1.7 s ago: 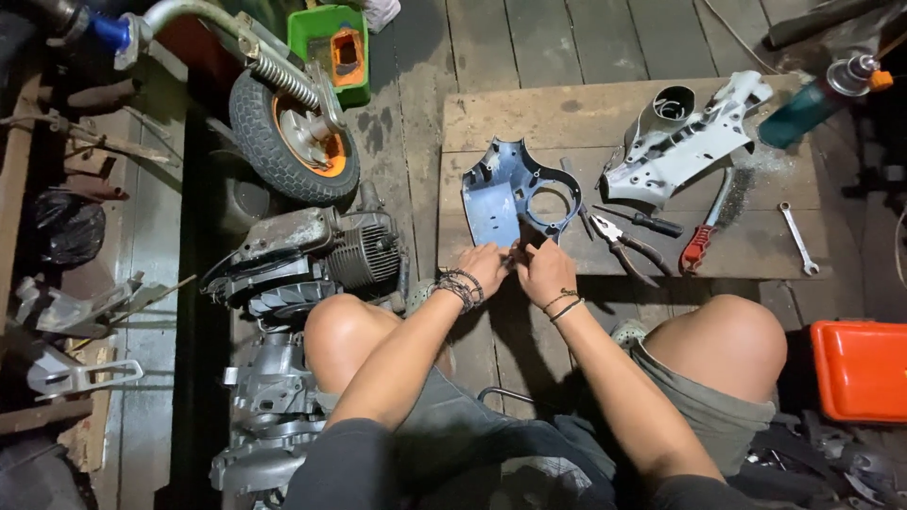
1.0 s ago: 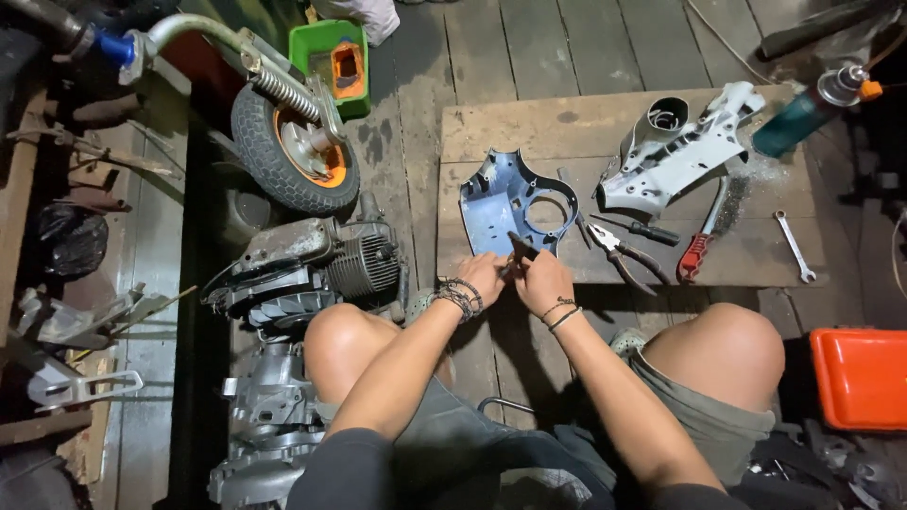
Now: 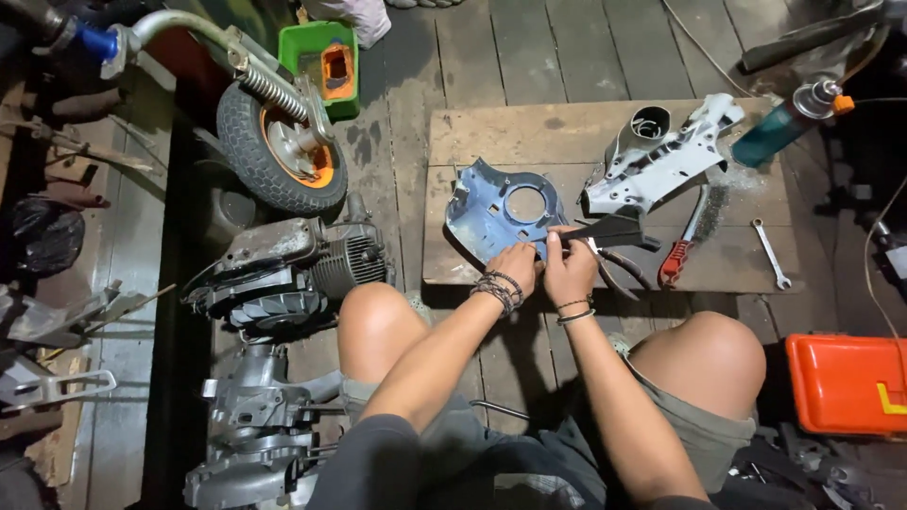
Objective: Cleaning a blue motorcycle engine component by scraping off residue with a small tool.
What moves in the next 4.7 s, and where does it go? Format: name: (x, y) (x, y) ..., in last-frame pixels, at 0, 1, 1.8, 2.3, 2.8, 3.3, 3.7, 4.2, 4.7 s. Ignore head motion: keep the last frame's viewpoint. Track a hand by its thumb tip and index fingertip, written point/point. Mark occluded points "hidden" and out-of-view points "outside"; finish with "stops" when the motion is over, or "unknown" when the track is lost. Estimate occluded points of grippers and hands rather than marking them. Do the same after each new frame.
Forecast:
blue plastic motorcycle cover: (496, 220) (507, 223) (505, 214) (522, 214) stops
flat dark scraper tool: (601, 232) (605, 249) (519, 185) (498, 202) (481, 213) (481, 212) (498, 197) (486, 207) (486, 206)
left hand: (532, 264)/(530, 255) (464, 232)/(457, 225) (475, 243)/(446, 224) (476, 261)/(455, 229) (475, 262)/(457, 236) stops
right hand: (555, 235)/(550, 232) (549, 236)/(550, 235) (487, 218)/(493, 209) (479, 229)/(485, 221) (477, 242)/(487, 237) (478, 240)/(489, 236) (481, 227)/(493, 228) (473, 235)/(483, 232) (476, 237)/(487, 233)

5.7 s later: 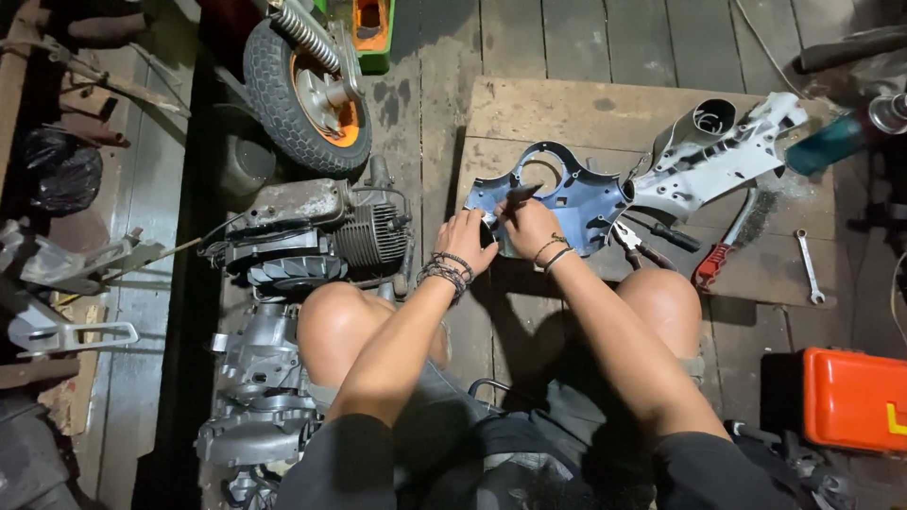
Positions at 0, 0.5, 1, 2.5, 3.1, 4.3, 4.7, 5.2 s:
flat dark scraper tool: (519, 197) (511, 199) (511, 197) (505, 194) (501, 195) (501, 202) (510, 190) (508, 187)

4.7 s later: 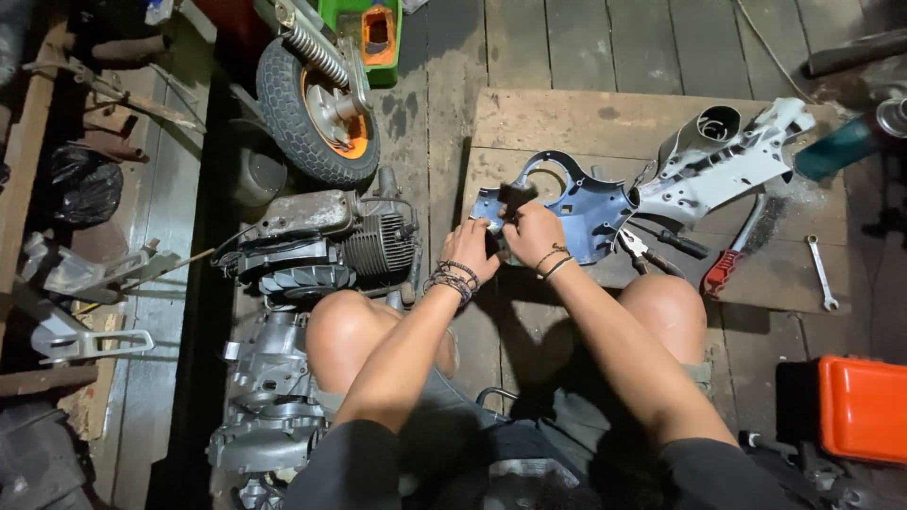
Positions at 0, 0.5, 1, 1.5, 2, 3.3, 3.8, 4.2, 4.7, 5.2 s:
flat dark scraper tool: (514, 200) (513, 197) (505, 205) (506, 208) (506, 208) (499, 213) (500, 210) stops

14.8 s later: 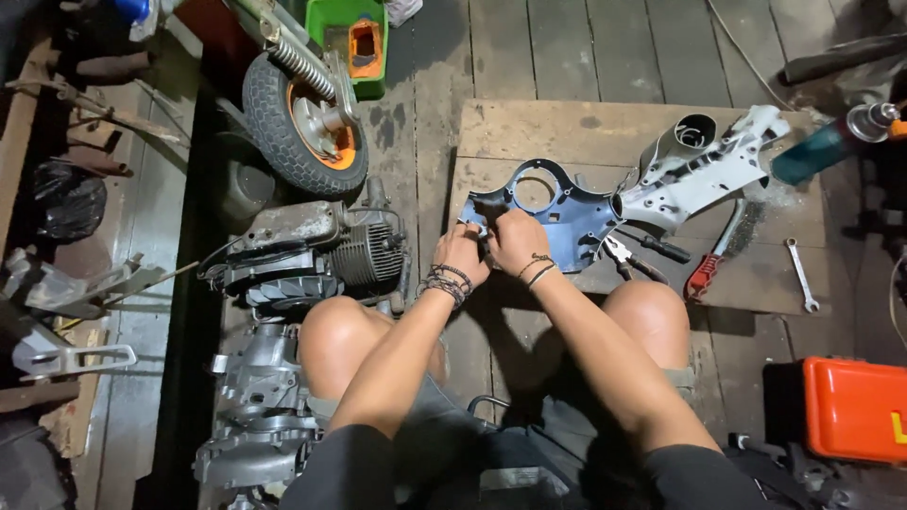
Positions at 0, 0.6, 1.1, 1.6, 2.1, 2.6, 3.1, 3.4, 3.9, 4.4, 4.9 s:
blue plastic motorcycle cover: (537, 218) (542, 215) (545, 215) (547, 216) (535, 216) (533, 204) (530, 200) (524, 208) (525, 209) (532, 208) (536, 205)
flat dark scraper tool: (490, 214) (495, 216) (494, 217) (510, 204) (555, 186) (596, 204) (598, 205) (586, 210) (580, 213) (603, 206) (614, 192)
left hand: (489, 255)/(474, 234) (489, 255)/(479, 236) (495, 250)/(479, 236) (487, 257)/(480, 236) (500, 263)/(480, 243) (522, 286)/(511, 261) (545, 282)/(527, 263) (503, 246)/(487, 229) (484, 213)/(451, 208) (475, 208)/(466, 197) (485, 208)/(472, 199)
right hand: (494, 237)/(504, 237) (498, 236)/(509, 239) (498, 237)/(509, 240) (499, 232)/(507, 227) (540, 222)/(548, 219) (583, 238)/(591, 233) (589, 241)/(595, 238) (579, 241)/(586, 240) (568, 241)/(575, 241) (585, 225)/(584, 232) (584, 216)/(580, 209)

